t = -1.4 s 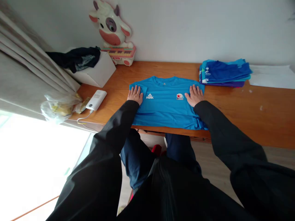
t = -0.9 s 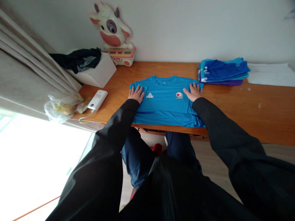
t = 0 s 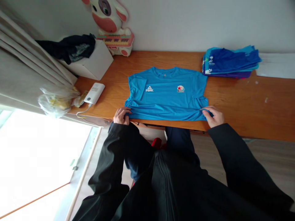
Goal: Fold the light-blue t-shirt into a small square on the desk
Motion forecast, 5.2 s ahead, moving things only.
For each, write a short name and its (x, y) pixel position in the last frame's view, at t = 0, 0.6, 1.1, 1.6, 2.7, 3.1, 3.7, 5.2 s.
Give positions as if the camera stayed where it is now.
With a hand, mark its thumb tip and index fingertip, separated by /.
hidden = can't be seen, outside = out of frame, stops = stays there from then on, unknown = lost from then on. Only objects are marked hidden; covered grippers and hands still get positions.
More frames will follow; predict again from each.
left hand: (127, 117)/(132, 115) (128, 114)/(131, 110) (126, 110)/(127, 108) (124, 115)/(129, 109) (124, 110)/(127, 106) stops
right hand: (204, 111)/(198, 110) (209, 108)/(207, 109) stops

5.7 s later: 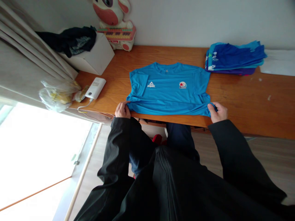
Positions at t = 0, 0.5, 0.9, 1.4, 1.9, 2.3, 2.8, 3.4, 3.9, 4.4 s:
left hand: (126, 106)/(130, 102) (126, 105)/(130, 102) (126, 105)/(130, 102) (125, 105)/(130, 102) (126, 105)/(130, 102) (126, 106)/(130, 102) (126, 106)/(130, 102) (126, 109)/(127, 102) (132, 104)/(129, 99) (128, 98)/(124, 99)
right hand: (208, 105)/(206, 105) (209, 105)/(207, 105) (208, 105)/(207, 105) (208, 105)/(208, 106) (207, 105)/(207, 106) (208, 105)/(208, 105) (208, 105)/(208, 105) (214, 104)/(211, 105) (208, 112)/(213, 112) unknown

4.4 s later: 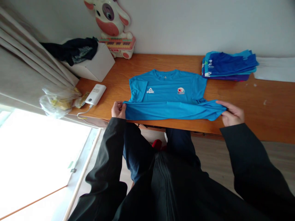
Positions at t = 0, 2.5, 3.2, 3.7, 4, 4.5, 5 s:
left hand: (127, 104)/(124, 105) (122, 86)/(120, 85) (133, 96)/(132, 101) (137, 101)/(132, 106) (130, 99)/(130, 101) (125, 97)/(126, 99) (125, 97)/(125, 99)

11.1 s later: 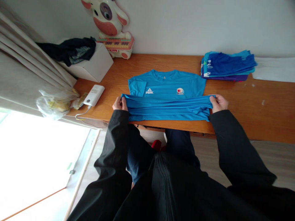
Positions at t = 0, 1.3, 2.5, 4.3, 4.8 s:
light-blue t-shirt: (167, 97) (167, 97) (167, 97) (167, 98) (168, 115)
right hand: (209, 97)/(209, 96) (209, 97)/(209, 97) (209, 97)/(209, 97) (211, 97)/(211, 96) (253, 147)/(248, 142)

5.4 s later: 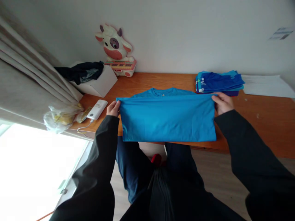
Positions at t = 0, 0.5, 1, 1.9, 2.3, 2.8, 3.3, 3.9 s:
light-blue t-shirt: (168, 115) (167, 107) (165, 108) (166, 109) (166, 110) (165, 113) (167, 118) (166, 114)
left hand: (122, 101)/(120, 106) (131, 89)/(128, 88) (127, 124)/(124, 125) (127, 126)/(120, 126) (124, 127)/(121, 123) (119, 128)/(116, 128) (123, 115)/(120, 115) (133, 105)/(129, 103)
right hand: (210, 98)/(211, 96) (195, 86)/(195, 82) (204, 122)/(209, 123) (210, 125)/(215, 121) (214, 124)/(215, 121) (222, 126)/(223, 124) (214, 114)/(215, 113) (198, 104)/(199, 101)

